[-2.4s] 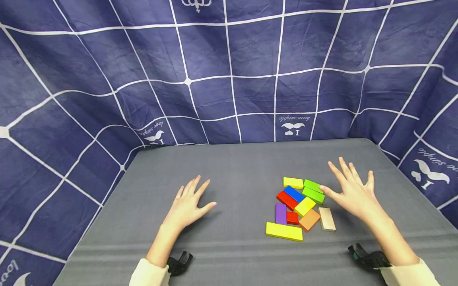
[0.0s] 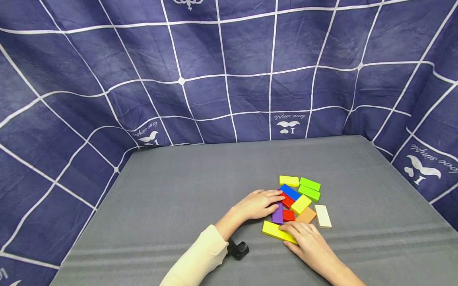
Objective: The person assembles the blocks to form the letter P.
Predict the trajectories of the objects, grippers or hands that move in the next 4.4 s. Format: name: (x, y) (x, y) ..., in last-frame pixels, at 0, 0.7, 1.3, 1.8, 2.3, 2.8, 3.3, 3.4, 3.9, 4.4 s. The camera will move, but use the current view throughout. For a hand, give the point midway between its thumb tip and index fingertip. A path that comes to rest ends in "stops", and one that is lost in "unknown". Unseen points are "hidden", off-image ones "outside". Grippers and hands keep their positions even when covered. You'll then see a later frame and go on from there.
long yellow block: (280, 233) (276, 235) (256, 235) (248, 234) stops
red rectangular block: (285, 199) (258, 195) (242, 200) (241, 204) stops
purple block: (278, 213) (278, 213) (278, 213) (278, 213) (278, 213) (278, 213) (278, 213) (278, 213) (275, 211) (265, 200)
left hand: (280, 205) (255, 204) (240, 208) (241, 212) (242, 221) (243, 224) (243, 224) (244, 224) (245, 224) (247, 233)
right hand: (281, 240) (275, 243) (256, 244) (244, 244) (243, 242) (244, 242) (248, 236) (255, 227) (279, 219) (262, 204)

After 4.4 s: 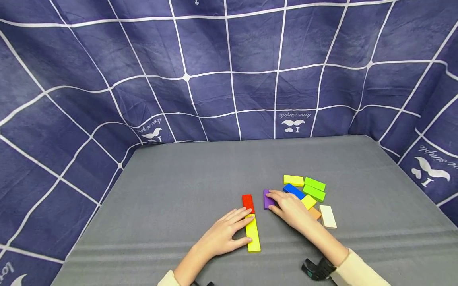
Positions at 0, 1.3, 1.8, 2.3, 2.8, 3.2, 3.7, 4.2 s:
purple block: (269, 199) (244, 187) (247, 186) stops
short yellow block: (293, 180) (293, 180) (293, 180) (293, 180) (293, 180) (293, 180) (286, 175) (265, 167)
left hand: (251, 232) (255, 242) stops
right hand: (267, 204) (241, 193) (244, 193) (246, 193) (251, 188) (281, 181) (281, 179) (263, 172)

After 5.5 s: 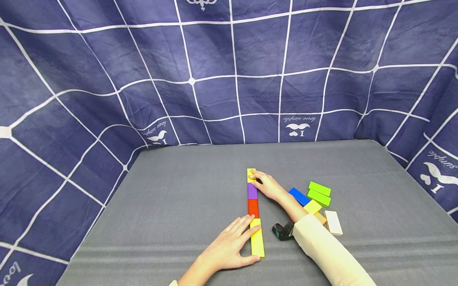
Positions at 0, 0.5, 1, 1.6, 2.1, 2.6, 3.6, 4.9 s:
green block: (320, 188) (320, 188) (320, 188) (320, 188) (316, 186) (296, 173) (259, 165) (247, 168)
right hand: (248, 182) (246, 185) (251, 180) (297, 186) (312, 190) (291, 179) (256, 170) (249, 174)

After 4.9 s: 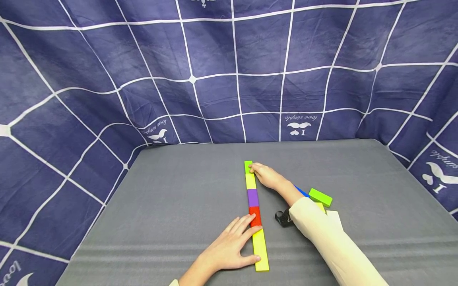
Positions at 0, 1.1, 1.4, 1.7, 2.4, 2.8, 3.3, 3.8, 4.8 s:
blue block: (302, 192) (295, 191) (297, 193) (290, 188) (268, 170) (264, 168) stops
right hand: (250, 173) (289, 188) (294, 197) (287, 195) (265, 178) (261, 176) (260, 176) (267, 175) (317, 202)

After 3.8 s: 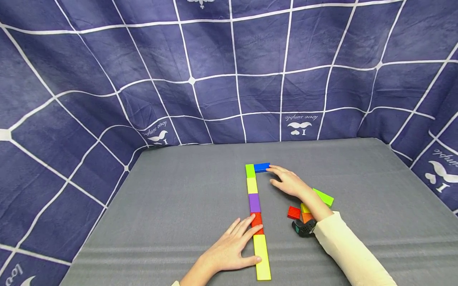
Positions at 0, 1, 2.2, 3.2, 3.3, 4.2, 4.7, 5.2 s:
green block: (323, 197) (319, 198) (286, 173) (281, 170) stops
short yellow block: (306, 208) (306, 208) (306, 208) (306, 208) (306, 208) (311, 204) (304, 191) (296, 183)
right hand: (268, 176) (318, 202) (281, 179) (292, 183) (297, 188) (309, 210) (304, 194) (298, 185)

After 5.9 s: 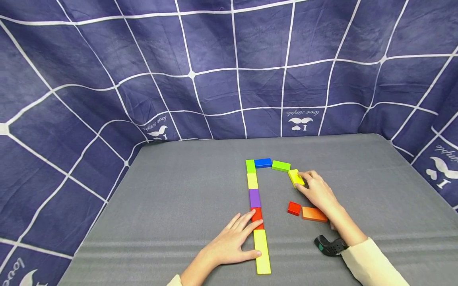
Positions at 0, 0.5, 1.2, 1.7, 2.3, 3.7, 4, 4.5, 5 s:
orange block: (314, 214) (314, 214) (308, 202) (297, 196) stops
small red square block: (294, 208) (294, 208) (294, 208) (288, 207) (287, 207) (266, 206) stops
cream wooden block: (335, 218) (335, 218) (335, 218) (335, 218) (335, 218) (335, 218) (335, 218) (331, 219) (305, 222)
right hand: (297, 181) (309, 207) (303, 211) (295, 205) (292, 204) (267, 216) (305, 215) (325, 229) (298, 236)

